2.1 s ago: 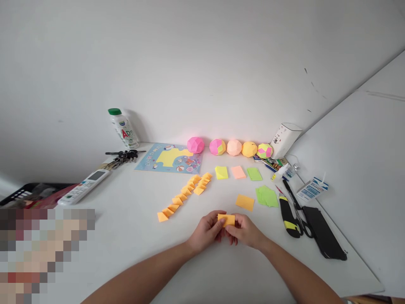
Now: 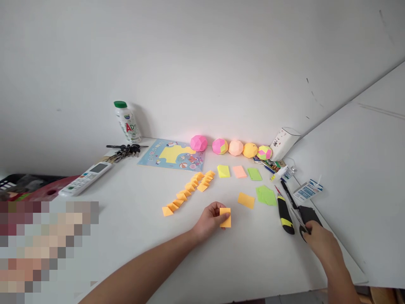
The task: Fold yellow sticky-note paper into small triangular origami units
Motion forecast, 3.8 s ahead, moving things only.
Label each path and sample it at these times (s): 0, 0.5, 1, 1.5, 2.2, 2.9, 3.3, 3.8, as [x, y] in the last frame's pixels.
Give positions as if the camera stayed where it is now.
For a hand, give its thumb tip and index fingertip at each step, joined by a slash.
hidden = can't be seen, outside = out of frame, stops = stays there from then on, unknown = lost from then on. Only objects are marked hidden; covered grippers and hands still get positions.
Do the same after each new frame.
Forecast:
black-handled scissors: [300, 220] [236, 203] [230, 218] stops
left hand: [229, 213]/[225, 213] [224, 206]/[220, 212] [222, 203]/[217, 209] stops
right hand: [308, 232]/[306, 227] [237, 208]/[233, 201] [230, 225]/[225, 223] [229, 227]/[224, 221] [230, 228]/[225, 219] [228, 225]/[223, 218] [227, 224]/[223, 219] [230, 224]/[227, 226]

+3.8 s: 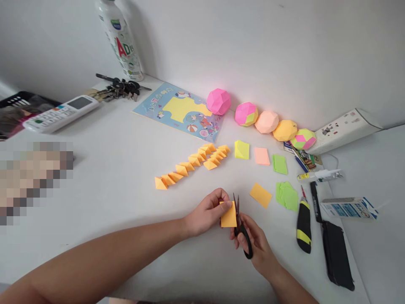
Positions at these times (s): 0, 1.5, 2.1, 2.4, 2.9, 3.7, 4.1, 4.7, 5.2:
right hand: [238, 232]/[232, 228] [235, 233]/[230, 218] [234, 233]/[229, 220] [234, 233]/[229, 221] [234, 233]/[229, 220] [234, 233]/[228, 223] [236, 234]/[231, 219] stops

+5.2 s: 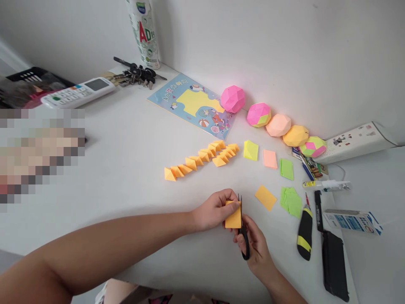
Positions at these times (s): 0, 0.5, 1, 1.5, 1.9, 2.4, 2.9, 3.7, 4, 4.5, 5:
orange-yellow sticky note: [234, 215] [233, 215] [233, 216] [233, 218] [233, 218] [233, 220] [233, 220] [234, 217] [234, 216] [239, 215] [242, 215]
black-handled scissors: [243, 227] [243, 226] [243, 227] [243, 228] [243, 227] [243, 227] [243, 227] [244, 229] [243, 228] [253, 224] [257, 223]
left hand: [243, 201]/[235, 206] [243, 200]/[235, 205] [244, 203]/[236, 208] [243, 204]/[236, 209] [243, 205]/[235, 209] [244, 206]/[235, 211] [243, 206]/[235, 211] [244, 202]/[234, 207] [243, 201]/[235, 206] [240, 205]/[238, 212] [239, 225]/[244, 226]
right hand: [238, 234]/[235, 218] [238, 233]/[235, 218] [238, 235]/[236, 217] [238, 235]/[236, 216] [238, 234]/[235, 216] [239, 234]/[236, 216] [239, 233]/[235, 217] [241, 235]/[234, 223] [239, 233]/[233, 222] [248, 232]/[246, 215] [250, 230]/[250, 215]

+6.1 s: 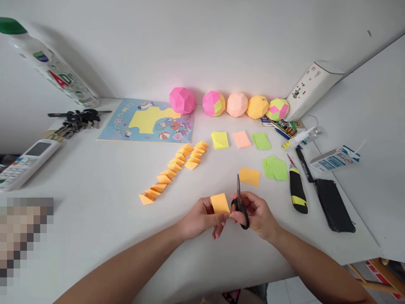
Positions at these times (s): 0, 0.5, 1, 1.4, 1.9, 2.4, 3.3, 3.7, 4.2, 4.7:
orange-yellow sticky note: [220, 203] [216, 199] [206, 187] [207, 189] [208, 191] [207, 190] [207, 190] [207, 190] [205, 188] [204, 188]
black-handled scissors: [240, 203] [238, 203] [233, 216] stops
left hand: [230, 215]/[225, 222] [226, 207]/[225, 215] [217, 191]/[217, 197] [219, 195]/[218, 203] [219, 196]/[218, 205] [219, 196]/[219, 205] [218, 196]/[218, 205] [219, 197]/[217, 205] [217, 195]/[216, 202] [215, 194]/[214, 202]
right hand: [232, 216]/[232, 199] [233, 214]/[232, 200] [229, 222]/[224, 213] [228, 220]/[223, 212] [229, 221]/[226, 218] [228, 221]/[225, 214] [230, 221]/[226, 214] [230, 222]/[226, 211] [229, 222]/[225, 211] [228, 221]/[225, 215]

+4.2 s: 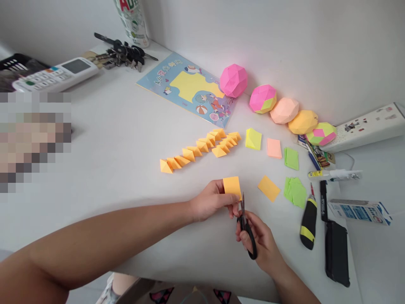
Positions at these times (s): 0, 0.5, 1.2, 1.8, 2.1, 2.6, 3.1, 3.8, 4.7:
orange-yellow sticky note: [232, 187] [232, 186] [232, 186] [235, 190] [235, 188] [235, 189] [236, 194] stops
black-handled scissors: [245, 223] [245, 222] [248, 221] [257, 207] [256, 222] [246, 225] [247, 229] stops
left hand: [244, 199]/[239, 205] [243, 198]/[238, 205] [242, 198]/[241, 203] [243, 203]/[245, 208] [246, 202]/[243, 206] [244, 202]/[240, 206] [246, 207]/[241, 213] [247, 211]/[240, 215] [247, 211]/[238, 216]
right hand: [241, 230]/[236, 215] [242, 229]/[235, 219] [243, 226]/[238, 212] [258, 215]/[261, 198] [259, 233]/[244, 213] [243, 233]/[237, 218] [245, 235]/[235, 221] [244, 237]/[236, 222] [245, 239]/[236, 222]

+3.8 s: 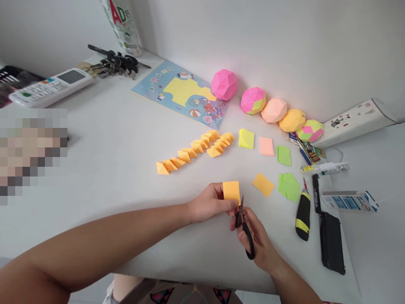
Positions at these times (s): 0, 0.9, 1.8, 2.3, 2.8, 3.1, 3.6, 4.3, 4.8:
black-handled scissors: [243, 223] [243, 224] [242, 223] [242, 222] [241, 221] [242, 223] [245, 222] [325, 192] [326, 213]
left hand: [241, 205]/[235, 209] [241, 205]/[233, 210] [239, 206]/[231, 212] [240, 205]/[232, 211] [239, 205]/[234, 209] [240, 205]/[233, 212] [243, 201]/[237, 208] [243, 206]/[244, 195] [247, 210]/[238, 207]
right hand: [239, 229]/[233, 217] [240, 232]/[233, 217] [239, 230]/[233, 218] [238, 230]/[233, 219] [238, 230]/[233, 219] [239, 231]/[233, 218] [243, 233]/[235, 217] [320, 199]/[327, 192] [326, 207]/[318, 207]

